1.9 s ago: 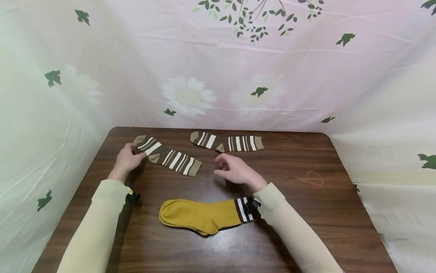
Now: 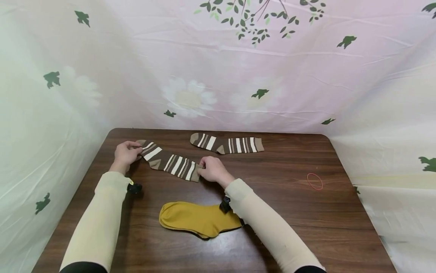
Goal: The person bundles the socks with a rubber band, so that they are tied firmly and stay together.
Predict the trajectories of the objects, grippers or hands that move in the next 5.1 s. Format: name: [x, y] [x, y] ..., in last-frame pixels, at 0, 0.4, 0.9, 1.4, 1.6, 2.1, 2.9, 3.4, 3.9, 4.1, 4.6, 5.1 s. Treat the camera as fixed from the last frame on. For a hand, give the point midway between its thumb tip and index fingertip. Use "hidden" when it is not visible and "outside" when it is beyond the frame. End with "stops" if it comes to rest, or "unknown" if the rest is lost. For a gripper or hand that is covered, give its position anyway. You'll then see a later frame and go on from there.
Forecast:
brown and white striped sock: [167, 161] [171, 165] [178, 168] [191, 171] [195, 173] [202, 181] [208, 212] [209, 216] stops
mustard yellow socks with striped cuffs: [208, 219] [208, 219] [208, 219] [208, 219] [208, 219] [208, 219] [208, 219] [208, 219] [208, 219] [208, 219] [208, 219] [211, 236]
left hand: [141, 147] [144, 149] [149, 151] [158, 159] [159, 166] [162, 179] [166, 208] [168, 210] stops
right hand: [202, 171] [208, 170] [216, 169] [231, 164] [237, 164] [252, 168] [259, 192] [259, 202] [257, 205] stops

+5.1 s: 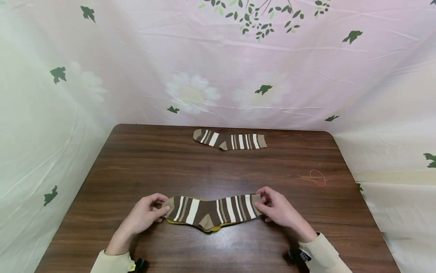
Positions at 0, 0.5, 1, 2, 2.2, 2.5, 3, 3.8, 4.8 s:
brown and white striped sock: [210, 212] [211, 210] [213, 207] [214, 190] stops
brown and white striped sock: [228, 141] [228, 141] [228, 141] [228, 141] [228, 141] [228, 141] [228, 141] [227, 142] [224, 151]
mustard yellow socks with striped cuffs: [215, 229] [215, 228] [217, 225] [219, 207] stops
left hand: [171, 207] [174, 202] [177, 195] [179, 187] [179, 188] [179, 173] [189, 147] [202, 137] [198, 143]
right hand: [258, 201] [258, 197] [259, 191] [258, 176] [259, 175] [263, 165] [268, 149] [267, 141] [265, 149]

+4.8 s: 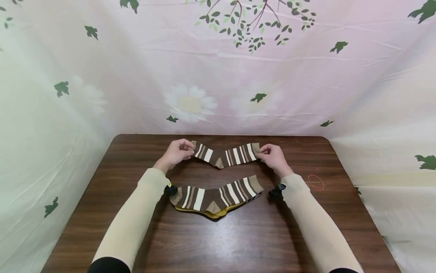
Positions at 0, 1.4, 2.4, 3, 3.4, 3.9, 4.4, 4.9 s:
brown and white striped sock: [222, 157] [216, 183] [213, 196] stops
left hand: [196, 150] [177, 184] [170, 196] [173, 198] [174, 197] [175, 199] [175, 198] [201, 181]
right hand: [263, 154] [266, 166] [261, 183] [261, 185] [263, 186] stops

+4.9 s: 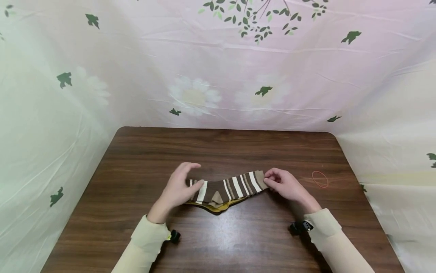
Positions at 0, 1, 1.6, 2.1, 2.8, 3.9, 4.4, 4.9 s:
brown and white striped sock: [219, 190] [215, 188] [227, 199] [217, 202] [205, 207] [208, 203] stops
mustard yellow socks with striped cuffs: [221, 209] [226, 208] [223, 211] [215, 215] [203, 218] [207, 215] stops
red rubber band: [320, 179] hidden [319, 176] [318, 177] [316, 176] [285, 183] [267, 191] [263, 189]
left hand: [204, 175] [253, 186] [256, 187] [251, 192] [239, 198] [242, 190] stops
right hand: [269, 181] [310, 175] [319, 180] [319, 182] [322, 182] [292, 178] [277, 180] [270, 188]

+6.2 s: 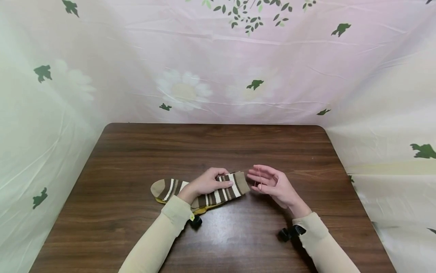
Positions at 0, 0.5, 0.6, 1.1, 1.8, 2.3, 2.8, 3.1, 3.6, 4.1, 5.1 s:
red rubber band: [260, 177] [241, 183] [241, 183] [241, 184] [238, 186] [237, 187] [238, 189] [238, 190] [237, 191] [233, 191] [227, 187]
left hand: [235, 184] [236, 184] [236, 184] [238, 188] [239, 190] [239, 189] [241, 184] [241, 187] [239, 191] [231, 188] [226, 178]
right hand: [259, 178] [241, 184] [239, 184] [239, 185] [235, 187] [234, 187] [235, 196] [236, 197] [235, 195] [235, 190] [234, 204]

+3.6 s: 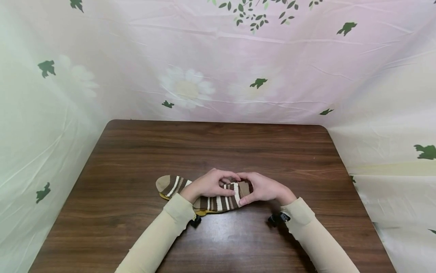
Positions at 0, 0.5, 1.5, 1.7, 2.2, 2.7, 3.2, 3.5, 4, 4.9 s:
brown and white striped sock: [203, 201] [203, 200] [203, 195] [204, 196] [204, 196] [204, 195] [204, 195] [208, 196] [197, 187] [192, 187]
mustard yellow socks with striped cuffs: [202, 213] [203, 210] [205, 206] stops
red rubber band: [239, 190] [235, 189] [229, 185] [227, 185] [226, 185] [227, 185] [227, 186] [230, 189] hidden hidden
left hand: [241, 189] [233, 186] [228, 176] [231, 178] [231, 177] [230, 178] [230, 180] [234, 181] [242, 185] [235, 182]
right hand: [237, 194] [237, 188] [235, 202] [234, 199] [231, 203] [243, 196] [251, 180] [249, 184] [251, 182] [248, 174]

